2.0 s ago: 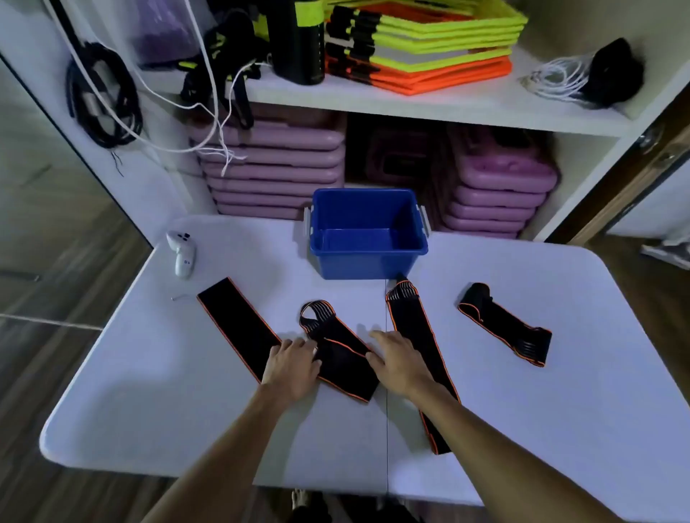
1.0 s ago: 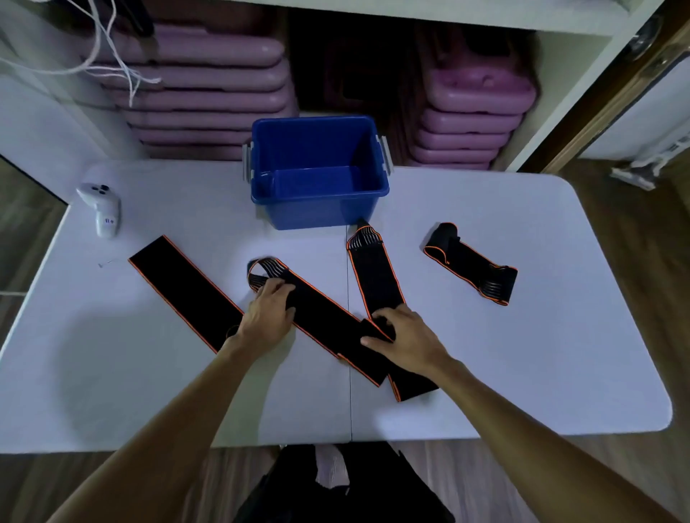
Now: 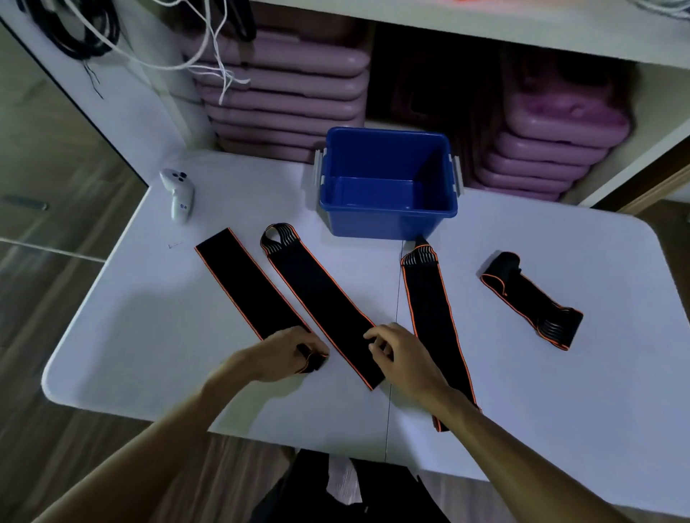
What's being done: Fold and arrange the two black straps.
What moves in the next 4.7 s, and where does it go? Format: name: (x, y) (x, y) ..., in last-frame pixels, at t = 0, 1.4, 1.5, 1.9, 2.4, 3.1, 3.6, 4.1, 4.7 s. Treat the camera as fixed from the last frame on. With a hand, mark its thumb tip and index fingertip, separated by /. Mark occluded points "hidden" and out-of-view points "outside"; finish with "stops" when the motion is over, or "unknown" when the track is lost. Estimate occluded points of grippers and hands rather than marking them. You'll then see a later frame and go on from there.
black strap with orange trim: (259, 299) (338, 307) (343, 312) (336, 303) (331, 304) (325, 306) (318, 290) (313, 293) (307, 293)
black strap with orange trim: (323, 305) (323, 305) (323, 305) (323, 305) (323, 305) (324, 298) (320, 283) (317, 286) (309, 286)
left hand: (298, 359)/(326, 356) (274, 249)/(268, 234) (271, 246)/(266, 229) (274, 230)/(278, 223) (283, 253)/(279, 246) (265, 229)/(259, 220) (255, 212)/(255, 206) (245, 215)/(252, 214) (239, 227)/(235, 224)
right hand: (371, 346)/(364, 336) (371, 311)/(368, 300) (371, 316)/(368, 300) (379, 328)/(373, 322) (375, 328)/(367, 323) (372, 335)/(371, 314) (346, 379)/(371, 323) (351, 369)/(367, 325) (350, 365)/(358, 328)

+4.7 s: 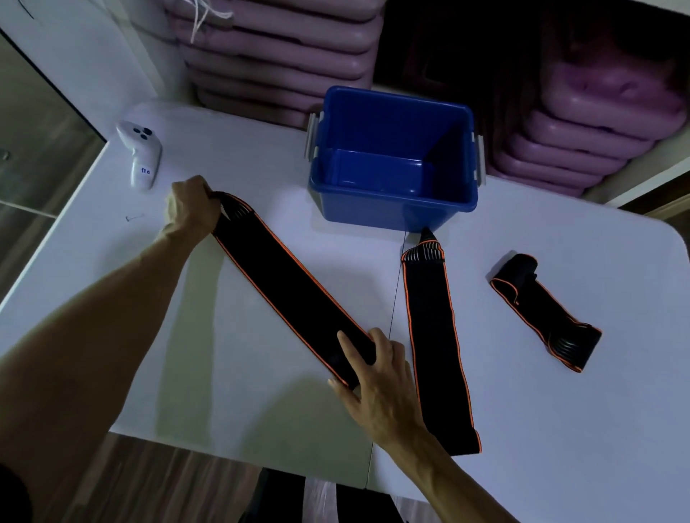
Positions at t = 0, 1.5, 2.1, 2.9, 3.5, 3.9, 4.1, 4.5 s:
black strap with orange trim: (290, 287) (290, 294) (282, 278) (279, 269) (287, 270) (287, 271) (285, 268) (282, 265)
black strap with orange trim: (290, 287) (290, 293) (282, 278) (279, 269) (287, 270) (287, 271) (285, 268) (282, 265)
left hand: (213, 201)/(209, 196) (330, 398)/(321, 371) (292, 332)/(285, 329) (292, 342)/(288, 326) (277, 288)/(284, 265) (287, 271)/(281, 237) (273, 262)/(266, 237) (287, 329)/(282, 298)
right hand: (334, 377)/(347, 333) (357, 376)/(342, 352) (317, 314)/(314, 311) (325, 330)/(316, 303) (317, 313)/(311, 290) (318, 309)/(309, 282) (316, 308)/(305, 275) (310, 321)/(306, 286)

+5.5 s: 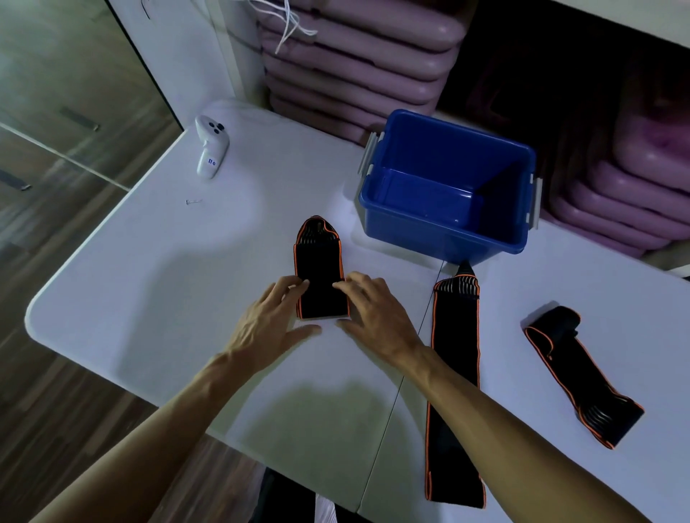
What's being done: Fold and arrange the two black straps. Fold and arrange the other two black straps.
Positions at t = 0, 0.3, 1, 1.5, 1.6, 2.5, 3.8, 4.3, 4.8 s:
black strap with orange trim: (320, 270) (318, 270) (327, 276) (381, 264) stops
black strap with orange trim: (320, 270) (318, 270) (327, 276) (381, 264) stops
black strap with orange trim: (457, 367) (457, 367) (457, 367) (457, 367) (457, 367) (460, 390) (452, 410) stops
black strap with orange trim: (580, 376) (580, 376) (580, 376) (580, 376) (580, 376) (580, 376) (572, 379) (577, 385) (452, 373)
left hand: (316, 321)/(305, 285) (304, 290)/(301, 285) (314, 269)/(311, 252) (354, 273)/(362, 261) (351, 273)/(360, 262) (431, 348)/(442, 335) (593, 422)/(580, 390) (584, 383)/(599, 381) (387, 354)/(366, 346)
right hand: (336, 322)/(337, 286) (332, 294)/(334, 278) (341, 279)/(345, 267) (395, 284)/(393, 285) (395, 286)/(391, 286) (463, 380)/(484, 360) (602, 443)/(626, 417) (571, 431)/(583, 417) (470, 406)/(474, 393)

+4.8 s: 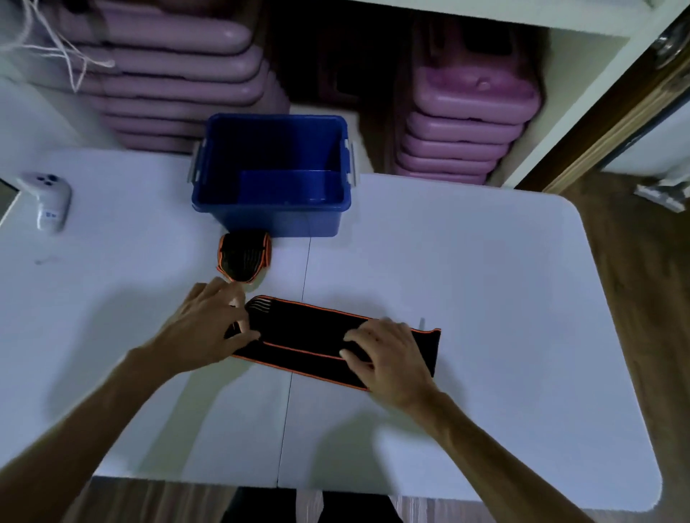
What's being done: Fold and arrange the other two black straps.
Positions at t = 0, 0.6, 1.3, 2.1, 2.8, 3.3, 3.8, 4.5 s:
black strap with orange trim: (307, 364) (307, 364) (307, 364) (142, 352) (119, 349) (132, 350) (126, 351) (146, 362)
black strap with orange trim: (329, 331) (324, 338) (285, 343) (183, 346) (166, 344) (168, 346) (170, 342) (176, 346)
left hand: (254, 335)/(240, 335) (209, 324)/(195, 301) (175, 316)/(174, 302) (96, 355)/(127, 298) (77, 342)/(109, 294) unknown
right hand: (345, 352)/(349, 341) (410, 334)/(406, 320) (369, 357)/(350, 341) (245, 406)/(237, 337) (240, 395)/(231, 346) (239, 394)/(228, 347) (239, 403)/(225, 348) (234, 410)/(227, 352)

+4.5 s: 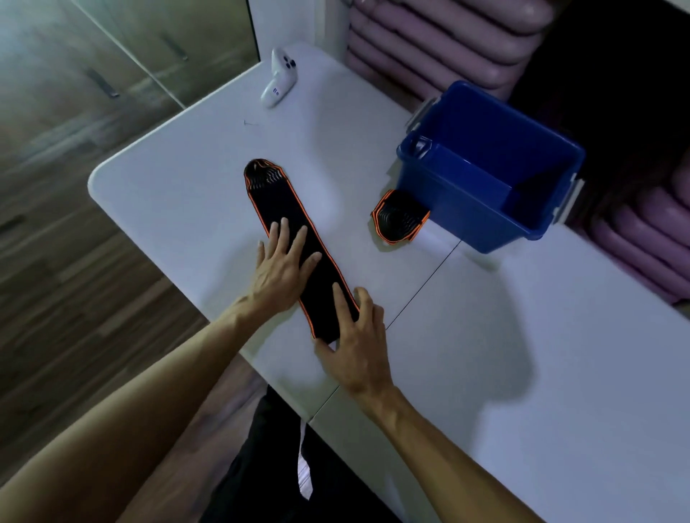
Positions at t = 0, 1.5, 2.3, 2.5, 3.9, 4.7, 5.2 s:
black strap with orange trim: (303, 253) (293, 249) (291, 249) (290, 247) (314, 253) stops
black strap with orange trim: (303, 253) (293, 249) (291, 249) (290, 247) (314, 253) stops
left hand: (316, 254)/(301, 229) (319, 316)/(317, 305) (322, 337)/(315, 321) (319, 327)/(315, 319) (308, 299)/(312, 285) (303, 247)/(289, 231) (314, 231)/(314, 202)
right hand: (316, 337)/(339, 287) (344, 327)/(334, 300) (351, 328)/(338, 304) (351, 317)/(337, 300) (326, 299)/(326, 294) (323, 311)/(323, 291) (322, 312)/(322, 292)

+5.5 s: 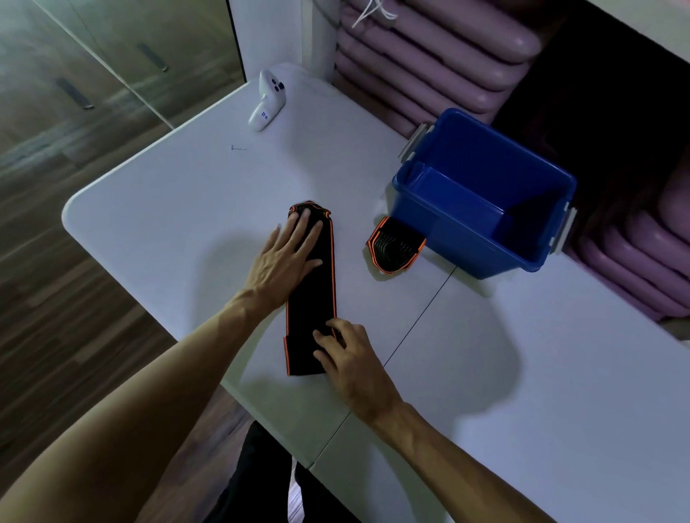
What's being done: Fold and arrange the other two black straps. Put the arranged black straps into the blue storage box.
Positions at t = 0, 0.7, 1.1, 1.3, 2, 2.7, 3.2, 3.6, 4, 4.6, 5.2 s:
black strap with orange trim: (312, 292) (308, 288) (308, 271) (311, 271) (322, 271) (331, 279) (330, 279) (326, 287) (328, 286) (439, 233) (447, 166)
black strap with orange trim: (312, 292) (308, 288) (308, 271) (311, 271) (322, 271) (331, 279) (330, 279) (326, 287) (328, 286) (439, 233) (447, 166)
left hand: (317, 259)/(312, 222) (300, 373)/(304, 339) (295, 313)/(294, 300) (295, 299)/(287, 293) (296, 321)/(298, 292) (315, 271)/(288, 295) (310, 312)/(314, 282) (311, 286)/(307, 282) (318, 281)/(318, 271) (418, 243)/(432, 209) (437, 130)/(430, 121)
right hand: (318, 350)/(318, 329) (316, 370)/(323, 333) (316, 316)/(324, 299) (316, 300)/(326, 292) (329, 307)/(325, 299) (335, 280)/(344, 292) (329, 309)/(337, 291) (332, 292)/(340, 278) (332, 290)/(345, 274) (468, 223)/(459, 220) (461, 174)/(468, 166)

